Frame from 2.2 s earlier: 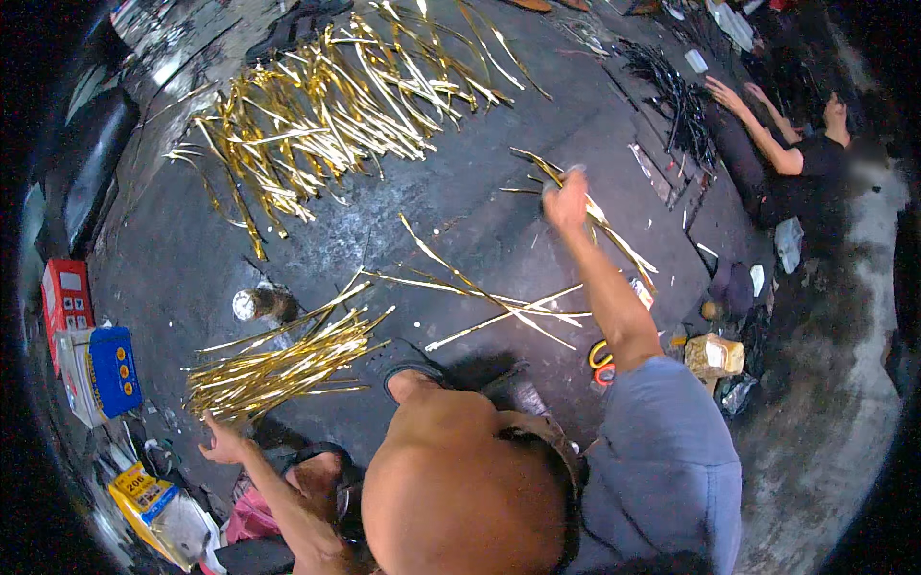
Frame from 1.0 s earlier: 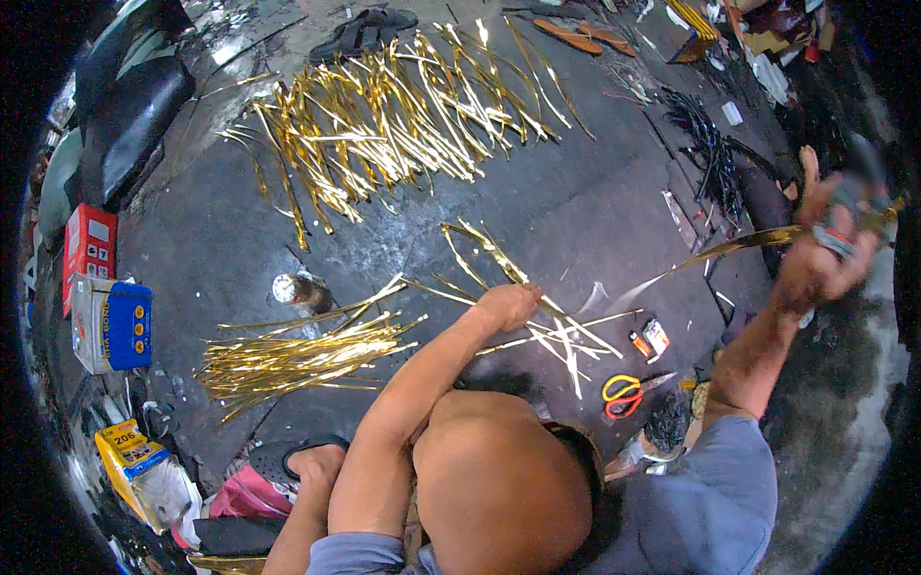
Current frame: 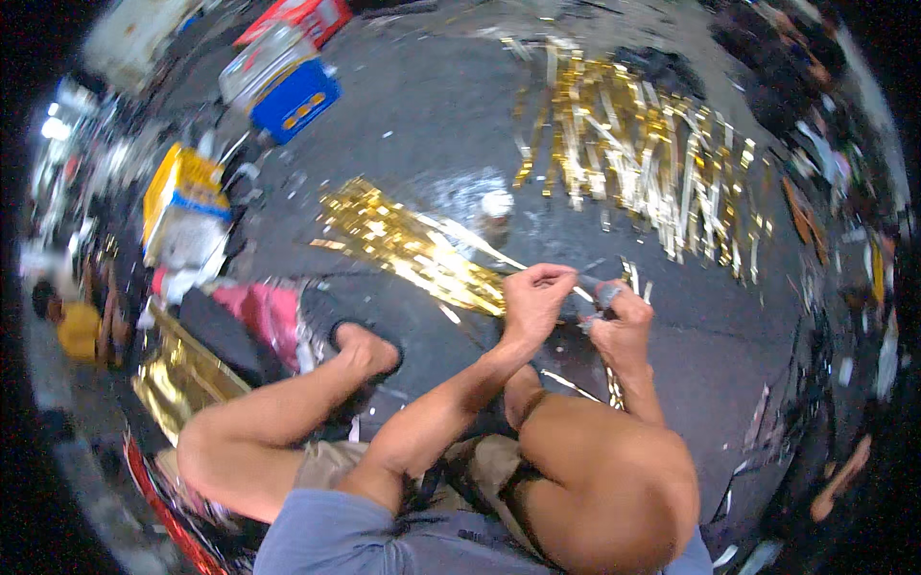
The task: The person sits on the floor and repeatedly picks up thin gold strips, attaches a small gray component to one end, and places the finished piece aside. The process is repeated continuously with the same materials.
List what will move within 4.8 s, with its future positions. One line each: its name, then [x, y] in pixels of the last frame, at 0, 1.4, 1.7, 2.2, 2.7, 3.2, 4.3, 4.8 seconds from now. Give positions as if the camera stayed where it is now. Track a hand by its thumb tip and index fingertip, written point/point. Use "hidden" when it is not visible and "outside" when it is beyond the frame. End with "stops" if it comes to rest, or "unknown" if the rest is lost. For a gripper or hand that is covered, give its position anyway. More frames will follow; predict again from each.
thin gold strip: [583, 293] [445, 287] [442, 308] hidden hidden hidden hidden hidden
thin gold strip: hidden hidden hidden [631, 315] [628, 318] [668, 329] [678, 377] [627, 345]
thin gold strip: hidden hidden hidden hidden hidden hidden [725, 380] [679, 388]
thin gold strip: hidden hidden hidden hidden hidden hidden [737, 381] [676, 400]
left hand: [573, 274]/[571, 273] [337, 186]/[336, 194] [310, 210]/[311, 217] [307, 231]/[285, 251] [587, 311]/[588, 309] [653, 325]/[678, 302] [654, 348]/[661, 342] [598, 351]/[588, 357]
right hand: [587, 314]/[589, 290] [560, 379]/[563, 356] [553, 394]/[555, 372] [605, 353]/[612, 352] [649, 296]/[667, 299] [710, 298]/[735, 287] [807, 392]/[808, 392] [726, 344]/[731, 330]

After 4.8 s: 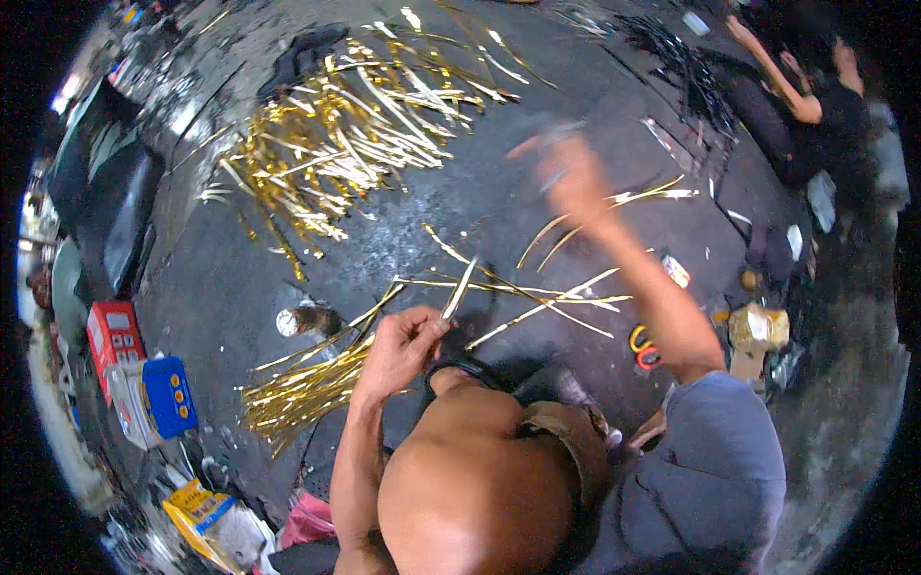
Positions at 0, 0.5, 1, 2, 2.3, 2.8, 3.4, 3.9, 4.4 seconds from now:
thin gold strip: [460, 287] [426, 260] [357, 322] [334, 365] [331, 392] [386, 390] [347, 387] [340, 392] hidden
left hand: [442, 324]/[447, 332] [335, 341]/[340, 333] [333, 329]/[326, 325] [273, 369]/[274, 365] [238, 408]/[239, 408] [255, 429]/[259, 425] [232, 415]/[235, 415] [219, 428]/[225, 426] [368, 326]/[369, 326]
right hand: [542, 168]/[531, 154] [450, 216]/[453, 185] [373, 328]/[344, 314] [379, 370]/[368, 359] [422, 380]/[398, 366] [464, 373]/[458, 361] [460, 346]/[454, 342] [478, 335]/[458, 332] [639, 343]/[634, 321]

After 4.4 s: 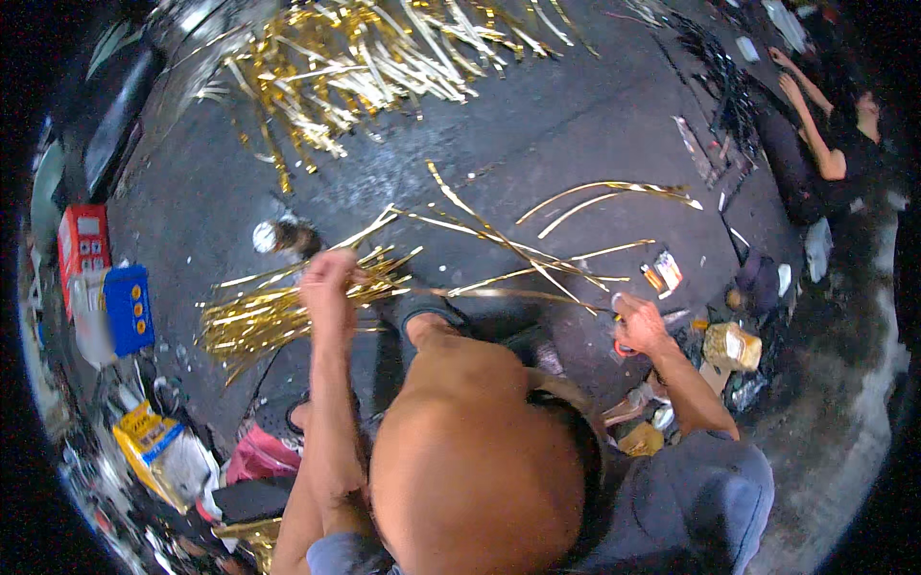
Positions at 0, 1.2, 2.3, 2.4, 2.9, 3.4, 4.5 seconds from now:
thin gold strip: [597, 185] [571, 163] [465, 180] [458, 179] [474, 208] [474, 211] [376, 289]
left hand: [345, 255]/[347, 255] [524, 200]/[519, 193] [384, 229]/[379, 224] [373, 232]/[365, 225] [355, 237]/[356, 234] [335, 242]/[341, 230] [206, 349]/[207, 344]
right hand: [616, 328]/[615, 305] [635, 73]/[667, 41] [422, 252]/[405, 218] [415, 251]/[390, 219] [396, 249]/[383, 235] [365, 255]/[351, 241] [461, 297]/[437, 286]

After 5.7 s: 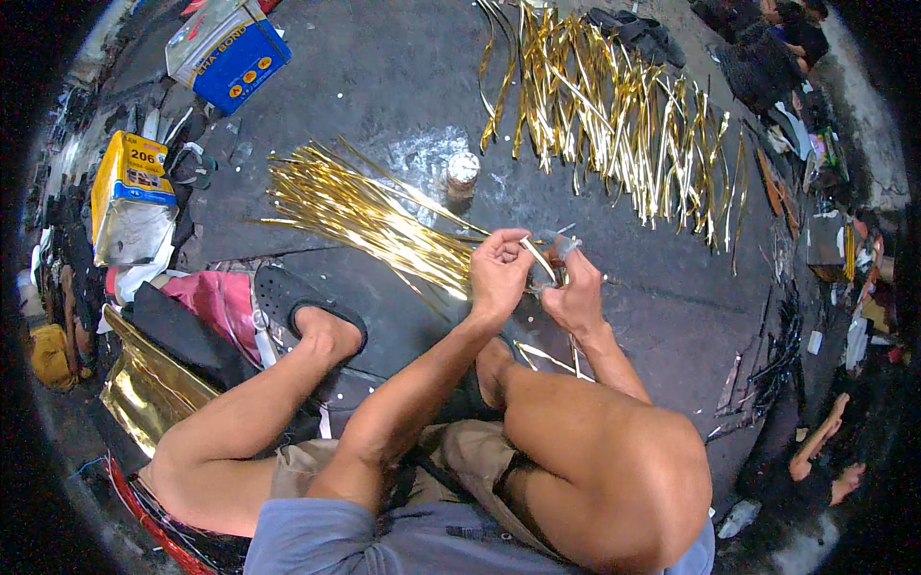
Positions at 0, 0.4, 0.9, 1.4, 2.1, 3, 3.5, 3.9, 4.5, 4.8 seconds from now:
thin gold strip: [544, 262] [523, 261] [488, 253] [384, 275] [454, 262] hidden hidden hidden hidden hidden
thin gold strip: [486, 57] [486, 57] [486, 57] [486, 57] hidden [493, 42] [644, 222] [615, 219] [437, 202] [410, 242]
left hand: [533, 249]/[528, 235] [514, 244]/[512, 232] [480, 220]/[482, 219] [313, 158]/[314, 162] [344, 155]/[345, 156] [525, 124]/[530, 118] [622, 221]/[621, 219] [580, 223]/[581, 210] [364, 123]/[364, 124] [291, 146]/[292, 149]
right hand: [546, 280]/[551, 245] [534, 275]/[535, 256] [514, 277]/[519, 261] [525, 339]/[521, 319] [582, 378]/[592, 364] [642, 340]/[647, 319] [622, 264]/[636, 239] [586, 258]/[603, 236] [534, 308]/[541, 294] [561, 348]/[563, 331]

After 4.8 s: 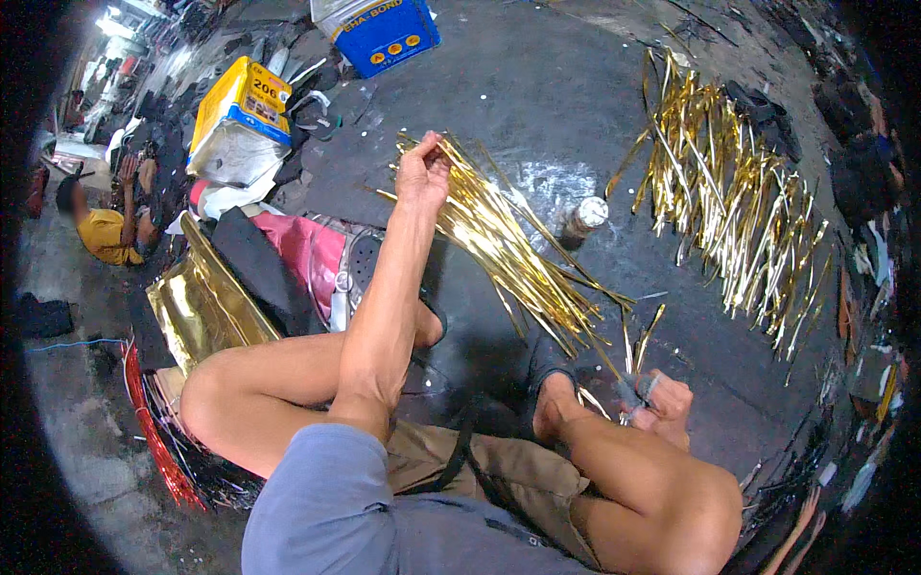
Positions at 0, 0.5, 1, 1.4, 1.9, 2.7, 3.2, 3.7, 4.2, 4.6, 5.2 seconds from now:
thin gold strip: hidden hidden hidden [655, 105] [745, 296] [646, 338] [631, 324] [571, 269] [527, 289] [593, 282] [607, 284]
left hand: [430, 132]/[430, 135] [406, 129]/[415, 135] [408, 119]/[413, 126] [648, 144]/[653, 134] [732, 273]/[745, 263] [657, 302]/[656, 288] [633, 280]/[634, 275] [533, 184]/[530, 185] [412, 149]/[411, 153] [492, 166]/[501, 166] [599, 265]/[598, 270]
right hand: [624, 406]/[632, 391] [633, 411]/[647, 392] [623, 406]/[634, 395] [613, 382]/[621, 360] [723, 340]/[752, 328] [662, 340]/[678, 326] [640, 327]/[651, 309] [606, 357]/[617, 343] [625, 416]/[632, 399] [678, 397]/[693, 371] [610, 314]/[620, 298]

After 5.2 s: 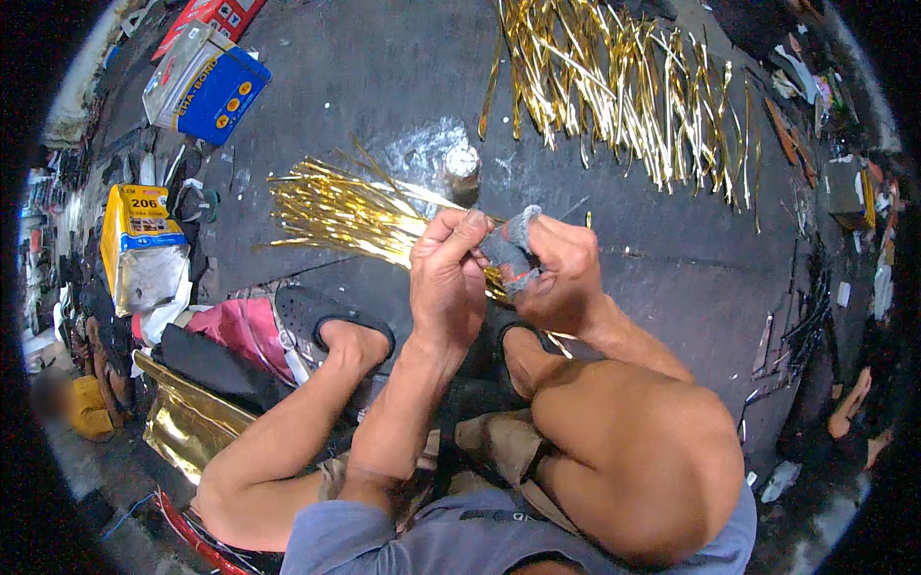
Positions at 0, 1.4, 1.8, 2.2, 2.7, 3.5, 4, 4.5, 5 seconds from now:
thin gold strip: [497, 230] [501, 237] [487, 257] [474, 243] [484, 236] [416, 257] hidden hidden hidden
thin gold strip: [488, 93] [488, 93] [488, 93] [488, 93] [488, 93] [488, 93] [488, 76] [592, 167] [561, 262]
left hand: [475, 217]/[477, 222] [462, 205]/[470, 200] [444, 205]/[448, 221] [399, 195]/[428, 214] [426, 202]/[436, 197] [268, 193]/[271, 199] [482, 147]/[492, 136] [590, 165]/[592, 157] [563, 224]/[564, 216]
right hand: [510, 260]/[511, 240] [553, 288]/[547, 261] [541, 294]/[532, 276] [536, 291]/[523, 268] [542, 290]/[534, 264] [563, 314]/[556, 303] [586, 279]/[587, 262] [592, 207]/[612, 161] [567, 247]/[585, 236]

